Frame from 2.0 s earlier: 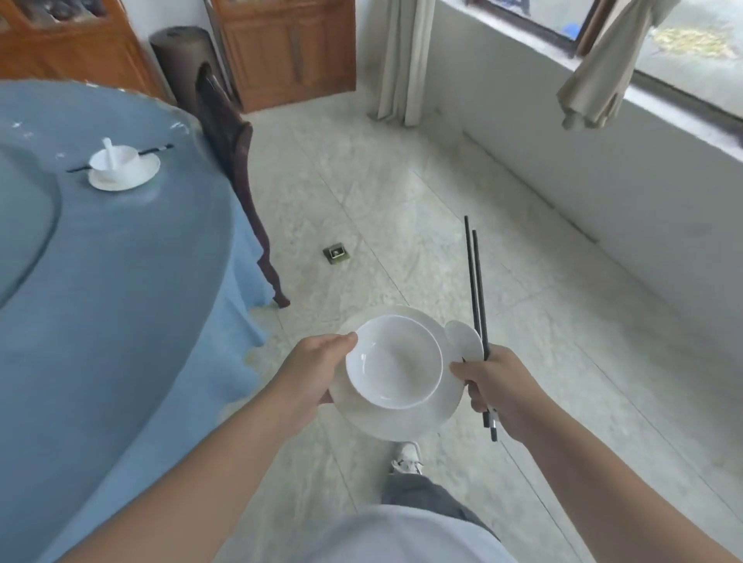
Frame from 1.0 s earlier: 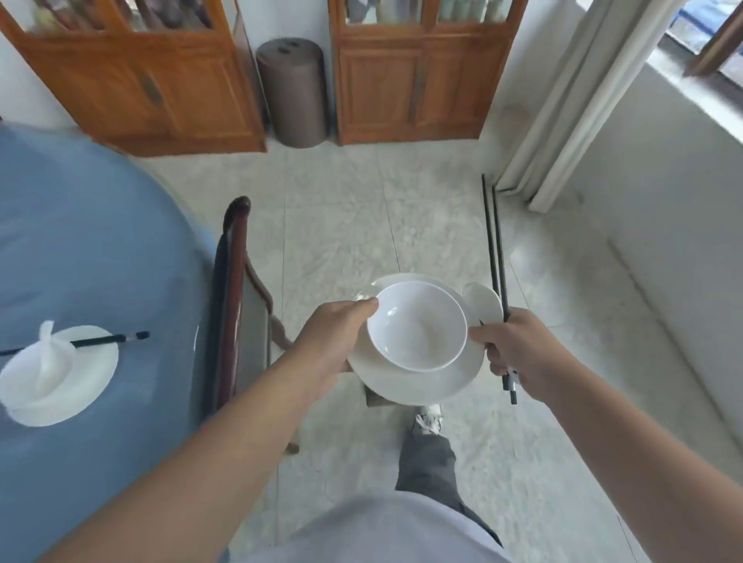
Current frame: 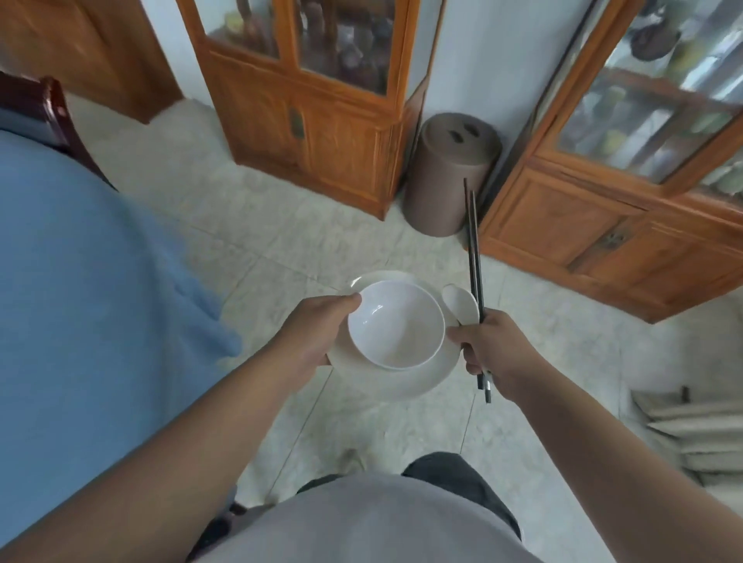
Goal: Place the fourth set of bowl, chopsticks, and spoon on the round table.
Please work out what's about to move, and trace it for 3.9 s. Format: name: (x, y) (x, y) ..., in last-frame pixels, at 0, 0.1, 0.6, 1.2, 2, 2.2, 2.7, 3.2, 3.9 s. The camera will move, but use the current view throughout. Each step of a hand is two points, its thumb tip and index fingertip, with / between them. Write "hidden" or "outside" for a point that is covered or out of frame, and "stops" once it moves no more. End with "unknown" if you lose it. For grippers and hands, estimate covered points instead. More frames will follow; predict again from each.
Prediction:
white plate: (395, 339) (378, 291) (288, 160) (127, 82) outside outside outside outside outside
white bowl: (396, 324) (379, 277) (283, 148) (116, 71) outside outside outside outside outside
white soup spoon: (462, 309) (440, 261) (315, 127) (145, 60) outside outside outside outside outside
pair of black chopsticks: (477, 290) (452, 240) (314, 106) (134, 37) outside outside outside outside outside
left hand: (355, 296)/(364, 302) (340, 252)/(349, 259) (245, 133)/(250, 143) (68, 46)/(88, 66) outside outside outside outside outside
right hand: (452, 336)/(458, 332) (432, 287)/(436, 281) (319, 141)/(316, 135) (153, 69)/(152, 65) outside outside outside outside outside

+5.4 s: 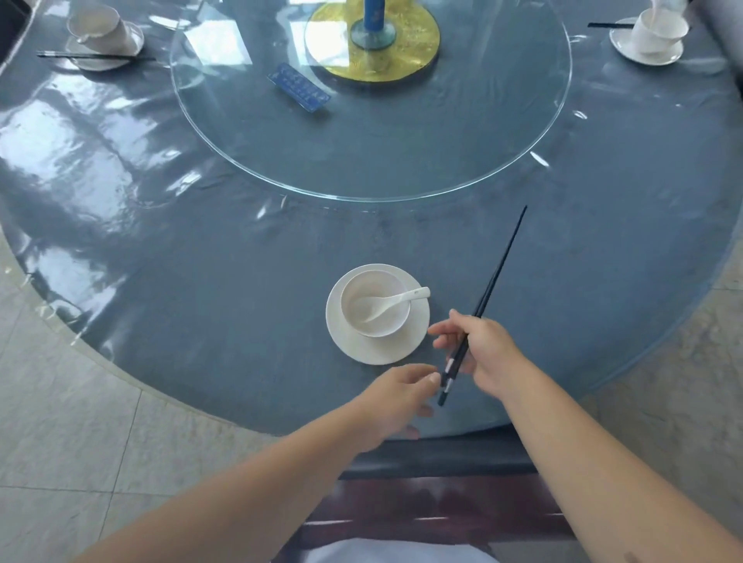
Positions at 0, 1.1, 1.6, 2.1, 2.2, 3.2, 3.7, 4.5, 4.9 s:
white plate: (377, 316) (377, 316) (377, 316) (377, 316) (377, 316) (378, 316) (369, 301) stops
white bowl: (375, 303) (375, 303) (375, 303) (375, 303) (375, 303) (376, 304) (367, 289) stops
pair of black chopsticks: (482, 306) (425, 317) (413, 316) (409, 318) (409, 318) (391, 301) stops
left hand: (439, 378)/(446, 378) (412, 390)/(422, 388) (412, 390)/(415, 391) (407, 390)/(408, 391) (406, 390)/(406, 391) (327, 336)/(334, 330) (321, 323)/(325, 319) (338, 291)/(350, 279) (334, 288)/(343, 279)
right hand: (447, 314)/(428, 333) (409, 352)/(413, 359) (403, 350)/(411, 360) (403, 349)/(412, 358) (402, 351)/(412, 358) (427, 321)/(425, 324) (418, 306)/(417, 309) (415, 306)/(414, 309) (432, 272)/(430, 284)

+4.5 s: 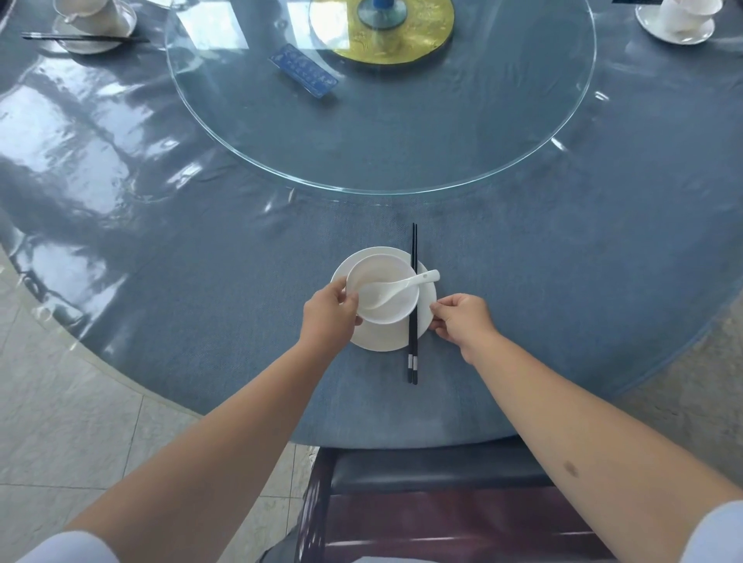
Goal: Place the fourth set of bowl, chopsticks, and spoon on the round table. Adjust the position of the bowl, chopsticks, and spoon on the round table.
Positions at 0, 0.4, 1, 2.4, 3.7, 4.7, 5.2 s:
pair of black chopsticks: (413, 304) (413, 304) (413, 304) (415, 304) (467, 354) hidden hidden
left hand: (353, 292)/(367, 280) (349, 289)/(358, 279) (349, 292)/(361, 287) (413, 362)/(412, 369) (691, 505)/(671, 378) outside outside
right hand: (433, 306)/(433, 309) (452, 271)/(451, 284) (431, 287)/(432, 289) (415, 339)/(415, 346) (697, 515)/outside outside outside

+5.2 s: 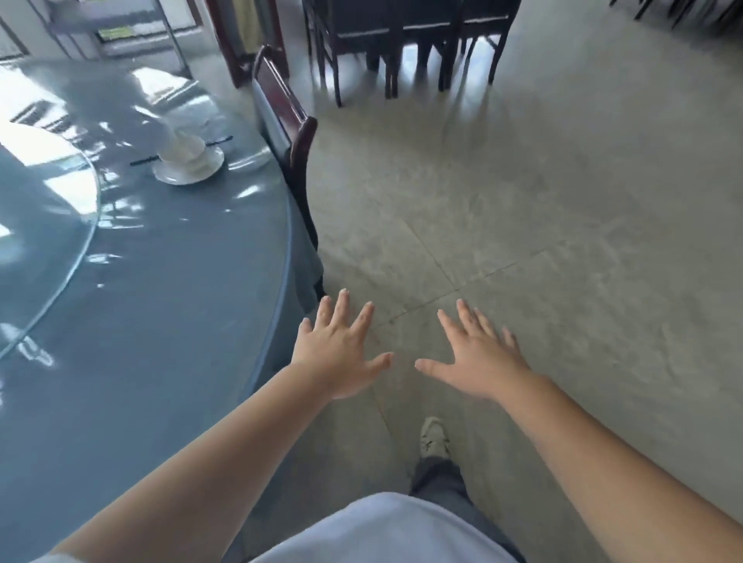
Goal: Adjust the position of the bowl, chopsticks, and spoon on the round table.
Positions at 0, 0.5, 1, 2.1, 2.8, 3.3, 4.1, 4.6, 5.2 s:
left hand: (393, 352)/(370, 298) (342, 193)/(302, 178) (272, 122)/(236, 122) (242, 133)/(214, 142) (239, 140)/(215, 152) (236, 138)/(214, 149) (238, 141)/(213, 151) (202, 146)/(189, 158) (206, 146)/(194, 165)
right hand: (416, 360)/(441, 305) (349, 176)/(336, 148) (270, 106)/(249, 89) (239, 133)/(200, 137) (234, 137)/(198, 148) (229, 138)/(198, 148) (232, 136)/(197, 144) (195, 130)/(180, 137) (204, 128)/(185, 136)

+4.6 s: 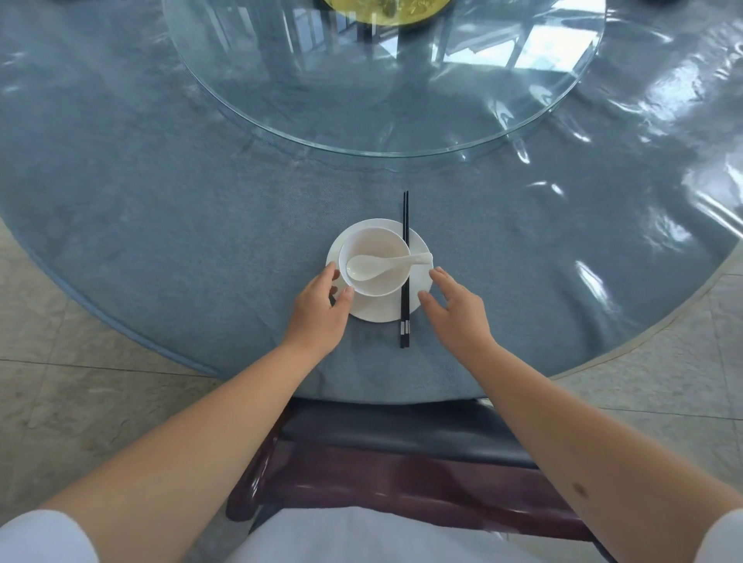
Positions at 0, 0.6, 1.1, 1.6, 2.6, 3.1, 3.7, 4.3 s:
left hand: (349, 288)/(346, 265) (349, 294)/(332, 268) (352, 361)/(331, 286) (545, 451)/(529, 346) outside outside outside outside
right hand: (422, 293)/(431, 270) (406, 306)/(422, 276) (393, 369)/(439, 297) (571, 458)/(635, 385) outside outside outside outside

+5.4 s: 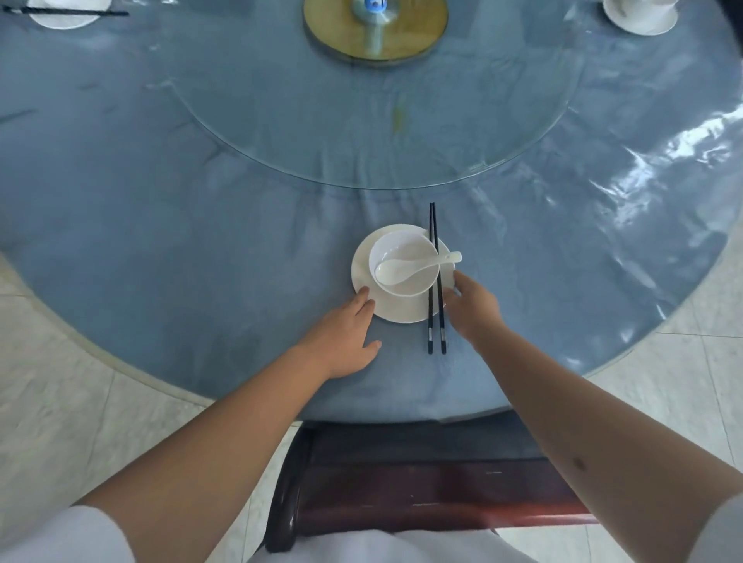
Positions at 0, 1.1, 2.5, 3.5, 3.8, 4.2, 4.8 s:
white plate: (403, 275) (403, 274) (423, 283) stops
white bowl: (404, 262) (403, 263) (415, 272) stops
left hand: (379, 340)/(369, 298) (361, 298)/(363, 300) (452, 338)/(452, 354) (456, 346)/(458, 347) (451, 340)/(449, 350) (425, 307)/(390, 256) (421, 309)/(389, 258)
right hand: (449, 288)/(439, 281) (453, 292)/(450, 292) (464, 295)/(461, 297) (454, 303)/(457, 313) (456, 301)/(459, 315) (468, 254)/(468, 248) (467, 271)/(462, 274)

